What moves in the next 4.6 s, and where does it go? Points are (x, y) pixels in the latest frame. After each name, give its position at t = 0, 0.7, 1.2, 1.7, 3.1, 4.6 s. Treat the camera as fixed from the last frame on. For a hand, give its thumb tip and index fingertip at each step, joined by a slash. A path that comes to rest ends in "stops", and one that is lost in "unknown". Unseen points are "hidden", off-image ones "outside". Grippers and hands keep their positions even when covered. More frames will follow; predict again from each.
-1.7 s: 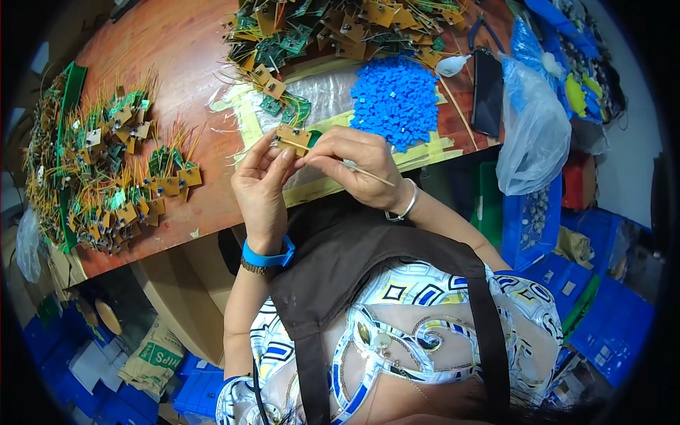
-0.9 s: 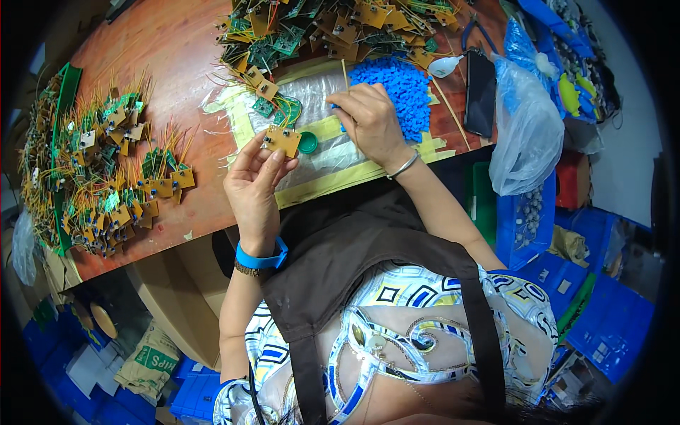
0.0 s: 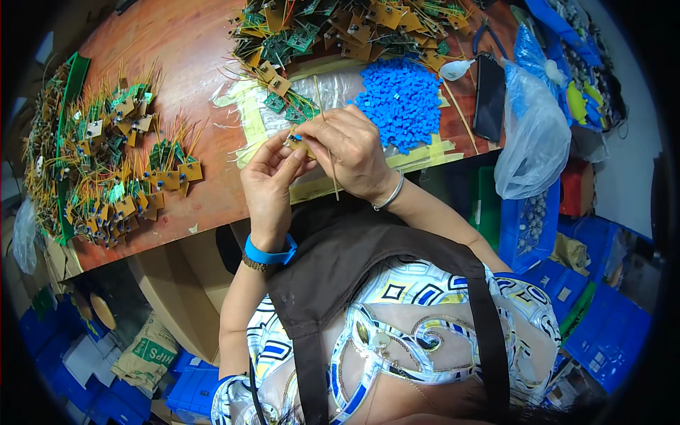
thin wooden stick: (328, 147) (326, 134) (325, 137) (321, 102) (352, 151) (362, 105)
wired tan and green circuit board: (299, 146) (301, 149) (298, 151) (174, 168) (190, 173) (190, 173)
wired tan and green circuit board: (279, 85) (279, 85) (279, 85) (279, 85) (276, 147) (298, 144)
left hand: (301, 148)/(293, 129) (298, 147)/(296, 129) (283, 143)/(289, 130) (161, 171)/(162, 160) (265, 144)/(260, 129) (298, 155)/(287, 129)
right hand: (309, 139)/(306, 131) (306, 139)/(303, 129) (301, 140)/(297, 128) (306, 122)/(306, 96) (342, 146)/(337, 146) (352, 106)/(351, 94)

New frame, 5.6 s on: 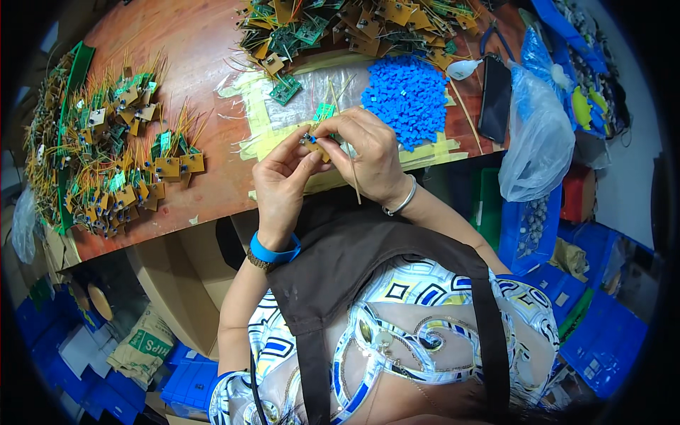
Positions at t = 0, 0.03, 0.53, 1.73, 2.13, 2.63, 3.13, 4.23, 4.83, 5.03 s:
thin wooden stick: (345, 143) (346, 143) (348, 144) (374, 147) (369, 151) (358, 149) (355, 156) (369, 118) (344, 146) (346, 142)
wired tan and green circuit board: (313, 143) (313, 143) (316, 147) (191, 164) stops
wired tan and green circuit board: (273, 64) (273, 64) (273, 64) (270, 64) (249, 123) (298, 134) (308, 133) (303, 133) (312, 139) (315, 142)
small blue plastic cap: hidden hidden hidden hidden hidden hidden hidden (355, 112) (308, 134) (314, 135)
left hand: (319, 153)/(314, 125) (320, 153)/(314, 125) (316, 152)/(315, 127) (293, 96)/(276, 73) (248, 124)/(242, 104) (296, 143)/(286, 117) (307, 147)/(297, 118) (302, 145)/(290, 117) (319, 151)/(311, 122) (319, 152)/(313, 122)
right hand: (326, 141)/(328, 132) (326, 141)/(328, 132) (325, 141)/(326, 132) (350, 136)/(339, 125) (349, 136)/(340, 138) (358, 131)/(331, 142) (332, 149)/(324, 146) (358, 119)/(356, 107) (325, 141)/(323, 130) (326, 140)/(326, 129)

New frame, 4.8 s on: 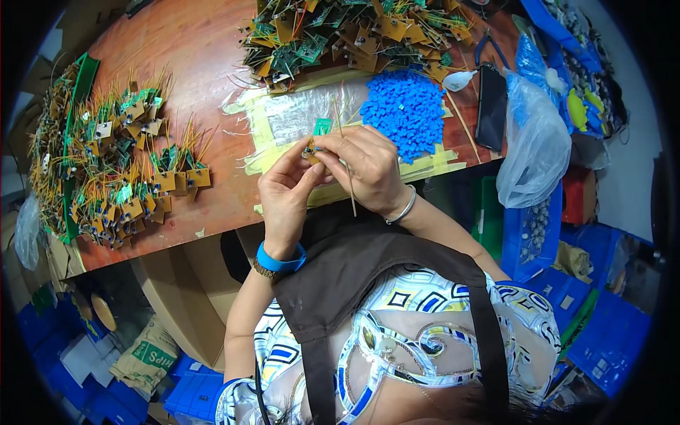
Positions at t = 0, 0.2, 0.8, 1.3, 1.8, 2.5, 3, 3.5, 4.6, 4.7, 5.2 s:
thin wooden stick: (345, 159) (347, 156) (350, 164) (366, 148) hidden hidden hidden (181, 194) hidden hidden (342, 28)
wired tan and green circuit board: (314, 153) (318, 156) (317, 157) (189, 169) hidden hidden hidden hidden hidden hidden hidden
small bunch of wired circuit boards: hidden hidden hidden hidden (192, 165) (201, 159) (180, 169) (151, 189) (129, 197) stops
tangled clump of wired circuit boards: hidden hidden hidden (316, 9) (316, 9) (316, 9) (316, 9) (316, 9) (316, 9) (316, 9) (307, 29)
left hand: (322, 165)/(313, 136) (322, 165)/(315, 137) (314, 159)/(316, 138) (185, 168)/(179, 156) (192, 155)/(148, 149) (209, 160)/(182, 125) (203, 177)/(150, 146) (190, 207)/(154, 192) (177, 200)/(138, 188) (217, 154)/(183, 129) (279, 19)/(282, 6)
right hand: (327, 155)/(325, 145) (329, 154)/(328, 143) (325, 153)/(324, 144) (337, 146)/(331, 134) (230, 194)/(218, 144) (212, 180)/(211, 121) (199, 192)/(188, 142) (182, 201)/(157, 161) (192, 145)/(184, 125) (262, 40)/(262, 26) (319, 13)/outside

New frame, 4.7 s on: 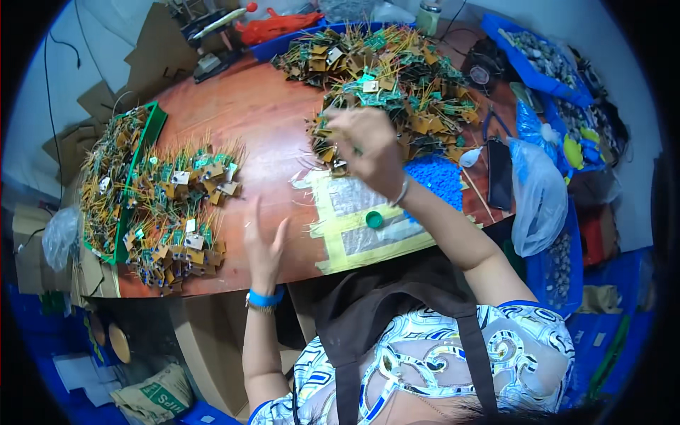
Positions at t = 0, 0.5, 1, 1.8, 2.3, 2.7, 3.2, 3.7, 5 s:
thin wooden stick: hidden (383, 126) (394, 165) (408, 231) (400, 231) (393, 233) (413, 210) (414, 207) (391, 226)
wired tan and green circuit board: hidden hidden (291, 137) (342, 222) (357, 222) (361, 221) (353, 222) (358, 222) (368, 227)
tangled clump of wired circuit boards: (363, 104) (358, 126) (357, 136) (364, 148) stops
small blue plastic cap: hidden hidden hidden hidden hidden hidden hidden (399, 199) (366, 224)
left hand: (286, 219)/(260, 194) (335, 115)/(335, 104) (289, 145)/(277, 126) (334, 227)/(328, 213) (355, 234)/(344, 215) (361, 234)/(351, 214) (351, 235)/(340, 216) (356, 235)/(345, 216) (369, 239)/(362, 216)
right hand: (337, 136)/(338, 126) (367, 114)/(369, 99) (371, 125)/(371, 105) (396, 218)/(389, 228) (394, 218)/(381, 230) (380, 225)/(373, 231) (404, 208)/(396, 199) (406, 202)/(399, 195) (376, 226)/(376, 217)

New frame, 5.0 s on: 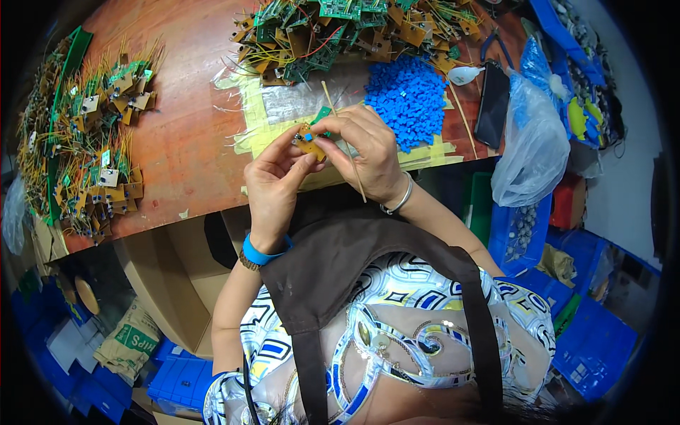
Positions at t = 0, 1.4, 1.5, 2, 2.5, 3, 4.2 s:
thin wooden stick: (344, 142) (363, 135) (364, 136) (373, 142) (363, 148) (351, 156) (370, 117)
wired tan and green circuit board: (309, 143) (175, 168) (168, 170) stops
wired tan and green circuit board: hidden hidden hidden (221, 21) (259, 150) (300, 140) (297, 138)
small blue plastic cap: (308, 137) (169, 170) (161, 173) stops
left hand: (313, 157)/(305, 124) (189, 137)/(178, 124) (236, 97)/(232, 82) (225, 27)/(224, 6) (247, 147)/(243, 132) (297, 152)/(287, 126) (297, 151)/(286, 123)
right hand: (323, 140)/(323, 129) (340, 130)/(340, 118) (341, 131)/(340, 121) (349, 132)/(345, 118) (345, 132)/(336, 137) (349, 140)/(322, 154) (365, 114)/(362, 108)

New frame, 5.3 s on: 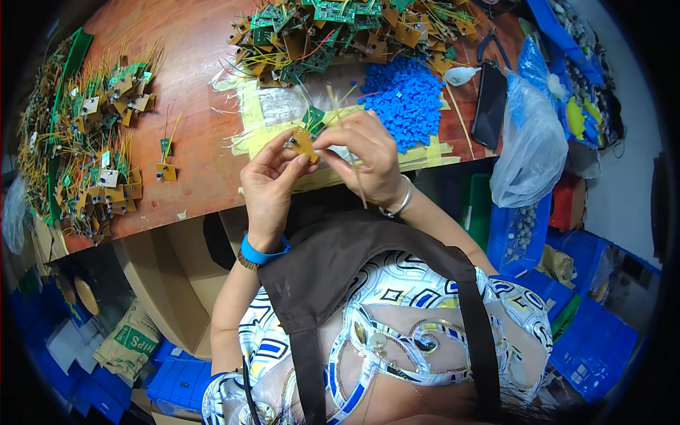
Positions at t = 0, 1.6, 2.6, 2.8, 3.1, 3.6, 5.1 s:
thin wooden stick: (347, 147) (326, 150) (375, 143) (375, 149) (357, 149) (352, 158) (332, 150)
wired tan and green circuit board: (303, 143) (289, 155) (211, 159) (196, 160) (174, 162) stops
wired tan and green circuit board: hidden hidden outside (222, 99) (257, 147) (302, 142) (303, 143)
left hand: (304, 156)/(294, 127) (270, 148)/(279, 139) (248, 6)/outside (219, 99)/(210, 82) (247, 142)/(242, 127) (301, 155)/(293, 127) (307, 158)/(300, 130)
right hand: (328, 148)/(329, 140) (307, 148)/(303, 137) (354, 135)/(346, 122) (361, 134)/(338, 129) (344, 134)/(332, 141) (346, 142)/(321, 155) (318, 149)/(319, 139)

